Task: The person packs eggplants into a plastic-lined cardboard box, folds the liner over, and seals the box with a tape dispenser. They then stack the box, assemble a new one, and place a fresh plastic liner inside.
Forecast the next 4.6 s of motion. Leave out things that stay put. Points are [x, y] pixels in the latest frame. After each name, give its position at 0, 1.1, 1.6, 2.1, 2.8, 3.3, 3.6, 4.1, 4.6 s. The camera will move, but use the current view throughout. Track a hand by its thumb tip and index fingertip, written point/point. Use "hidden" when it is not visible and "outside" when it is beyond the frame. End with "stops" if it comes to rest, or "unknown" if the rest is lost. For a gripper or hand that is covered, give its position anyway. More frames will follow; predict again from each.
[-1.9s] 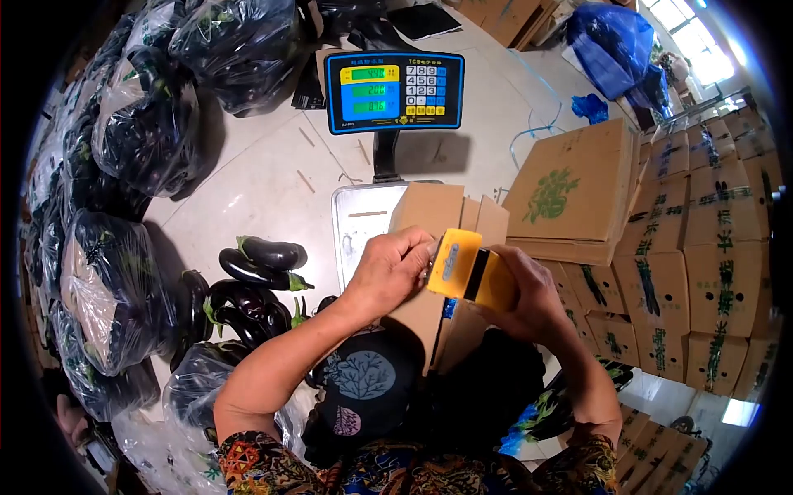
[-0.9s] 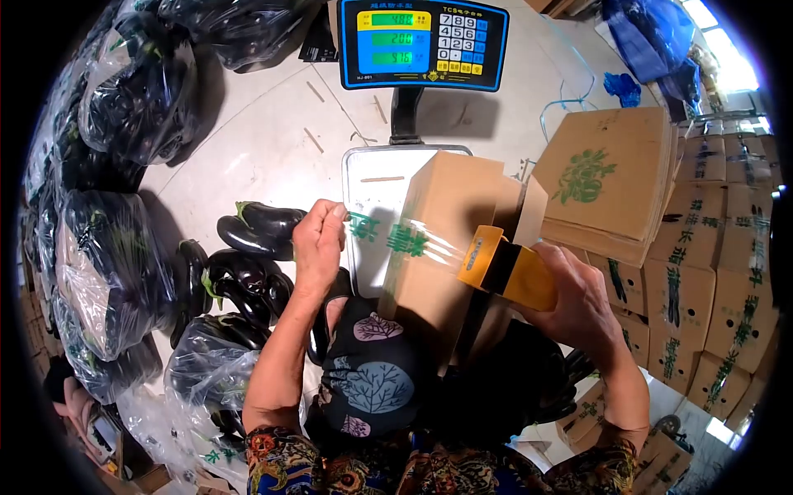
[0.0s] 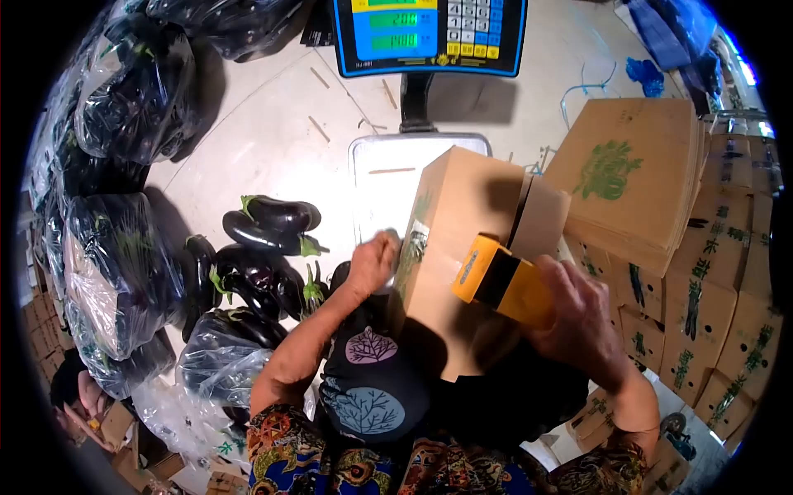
yellow tape dispenser: [502, 281] [508, 289] [511, 295] [561, 303] [568, 315] [436, 226] [439, 233] [527, 281] [547, 296]
filled cardboard box with printed tape: [471, 254] [493, 260] [492, 258] [489, 268] [490, 270] [466, 256] [448, 244] [452, 244] [482, 261]
left hand: [390, 241]/[386, 248] [574, 221]/[567, 210] [579, 221]/[565, 205] [572, 217]/[564, 207] [460, 208]/[473, 220] [403, 172]/[414, 169] [387, 170]/[384, 159] [386, 169]/[379, 165] [427, 187]/[435, 201]
right hand: [529, 311]/[540, 261] [535, 320]/[541, 269] [542, 326]/[553, 274] [573, 321]/[584, 289] [572, 335]/[590, 307] [466, 264]/[481, 221] [467, 270]/[483, 225] [526, 303]/[543, 276] [537, 316]/[560, 290]

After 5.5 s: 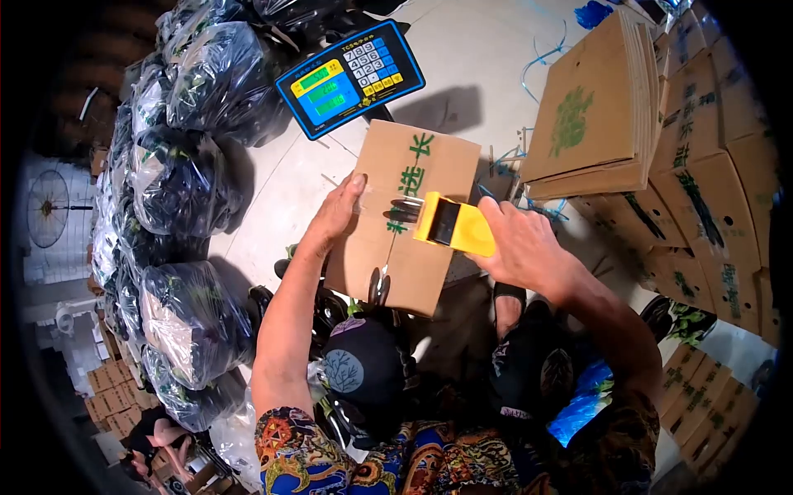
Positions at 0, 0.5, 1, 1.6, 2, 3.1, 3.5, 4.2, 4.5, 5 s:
yellow tape dispenser: [455, 225] [525, 260] [473, 226] [588, 183] [524, 198] [559, 241] [469, 233] [443, 236] [435, 246] [441, 229]
filled cardboard box with printed tape: [400, 219] [389, 222] [391, 223] [489, 240] [478, 254] [460, 250] [446, 245] stops
left hand: [362, 176]/[367, 176] [353, 174]/[359, 179] [354, 173]/[362, 178] [499, 257]/[507, 204] [381, 232]/[371, 224] [372, 179]/[364, 161] [411, 210]/[424, 225] [379, 233]/[401, 237] [399, 237]/[414, 242] [396, 226]/[409, 231]
right hand: [476, 250]/[490, 214] [524, 274]/[539, 253] [479, 244]/[473, 227] [598, 167]/[585, 168] [523, 189]/[519, 194] [554, 267]/[566, 234] [472, 276]/[488, 221] [442, 276]/[454, 219] [436, 279]/[440, 227] [434, 267]/[454, 215]

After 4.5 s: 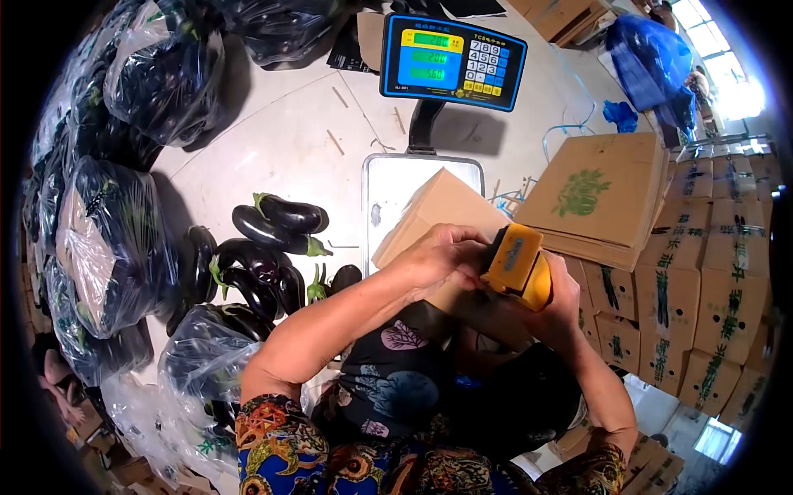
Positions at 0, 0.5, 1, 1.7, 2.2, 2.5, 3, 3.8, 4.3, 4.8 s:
yellow tape dispenser: [518, 266] [525, 253] [516, 263] [469, 237] [477, 239] [484, 245] [484, 244] [561, 322] [537, 314] [528, 308]
filled cardboard box with printed tape: [455, 257] [455, 257] [455, 257] [455, 257] [455, 257] [453, 258] [466, 260] [508, 276] [513, 273] [528, 268]
left hand: [485, 245]/[493, 255] [479, 233]/[486, 241] [351, 164]/[342, 178] [375, 199]/[367, 213] [384, 197]/[385, 198] [409, 194]/[413, 186] [475, 197]/[471, 159] [461, 186]/[456, 167] [465, 183]/[456, 160] [541, 268]/[557, 240]
right hand: [505, 296]/[532, 253] [511, 285]/[536, 244] [514, 300]/[537, 254] [478, 268]/[502, 235] [484, 269]/[499, 231] [489, 276]/[505, 233] [491, 275]/[511, 238] [556, 342]/[577, 318] [521, 328]/[542, 310] [513, 319]/[532, 299]

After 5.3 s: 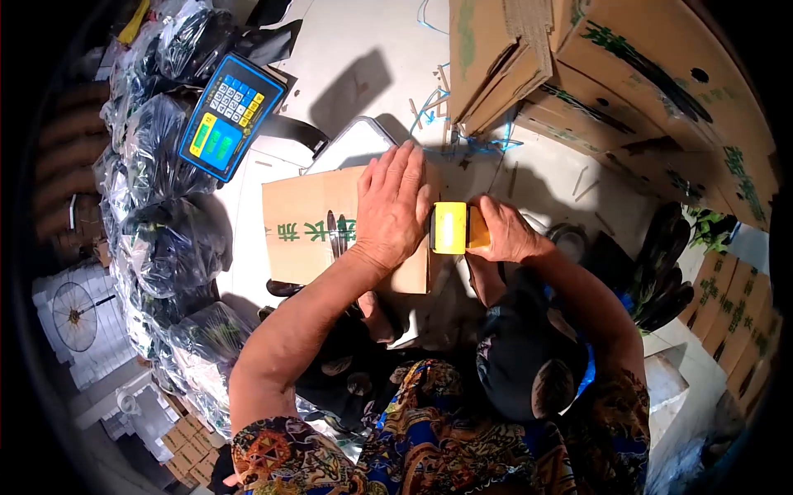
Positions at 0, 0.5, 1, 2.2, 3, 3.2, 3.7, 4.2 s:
yellow tape dispenser: [458, 228] [490, 222] [510, 210] [537, 213] stops
filled cardboard box with printed tape: [347, 231] [352, 226] [337, 239] [351, 233] [227, 206] [151, 314] hidden hidden
left hand: [423, 188]/[419, 148] [421, 189]/[418, 147] [420, 189]/[411, 148] [266, 193]/[289, 187] [164, 285]/[185, 234] [140, 333]/[163, 258] unknown
right hand: [464, 246]/[475, 208] [509, 244]/[508, 216] [515, 229]/[517, 200] [485, 225]/[493, 218] [465, 196]/[441, 168] [486, 250]/[413, 175] unknown

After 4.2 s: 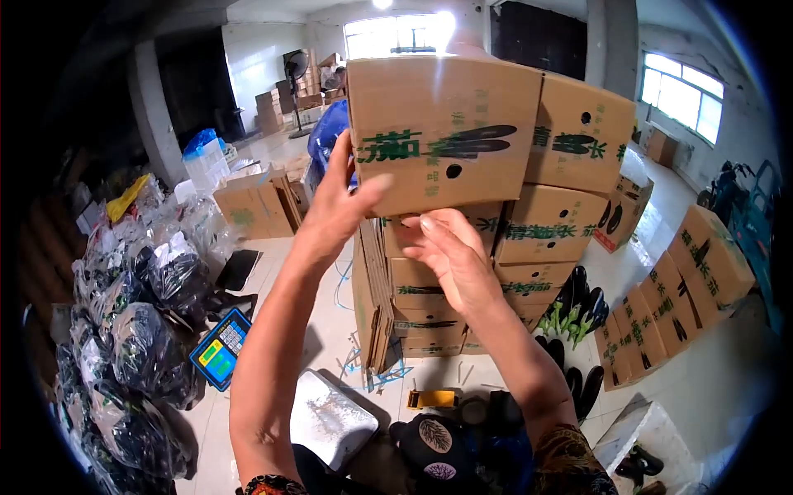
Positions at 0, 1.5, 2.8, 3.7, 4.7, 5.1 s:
filled cardboard box with printed tape: [440, 134] [416, 146] stops
empty folding cardboard box: [364, 297] [359, 289] [290, 430] [302, 436] [297, 442] [306, 432]
left hand: [395, 175]/[366, 129] [370, 296]/[362, 298] [202, 433]/[197, 426] [207, 400]/[202, 385] [207, 450]/[217, 435] [239, 420]/[235, 413]
right hand: [431, 219]/[420, 211] [383, 315]/[395, 326] [311, 427]/[317, 415] [296, 422]/[303, 418] [289, 433]/[259, 427] [328, 423]/[316, 419]

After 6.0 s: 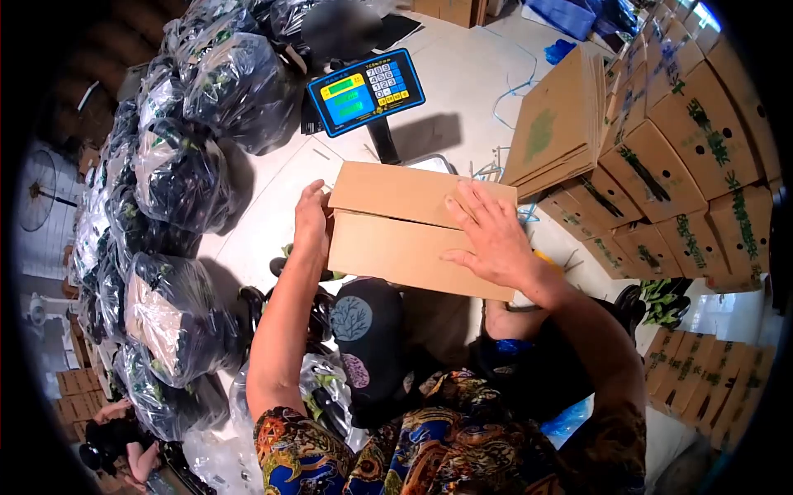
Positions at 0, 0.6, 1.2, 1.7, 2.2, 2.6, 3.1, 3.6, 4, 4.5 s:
yellow tape dispenser: [543, 260] [543, 260] [543, 260] [532, 259] [581, 214] [470, 172] [419, 200] [413, 196] [407, 202] [384, 195]
empty folding cardboard box: [421, 229] [415, 229] [436, 227] [442, 229] [441, 229] [423, 225] [388, 229] stops
left hand: [323, 186]/[329, 182] [352, 163]/[365, 162] [356, 169]/[359, 168] [367, 164]/[368, 167] [360, 172]/[363, 171] [361, 170]/[365, 167] [372, 140]/[384, 161] [315, 167]/[314, 156] [370, 188]/[374, 208] [308, 185]/[315, 201]
right hand: [447, 257]/[454, 202] [484, 196]/[505, 174] [509, 194]/[507, 183] [534, 271]/[545, 259] [581, 229]/[583, 212] [471, 221]/[485, 170] [440, 231]/[436, 185] [434, 226]/[429, 181] [431, 229]/[428, 185] [413, 231]/[421, 183]

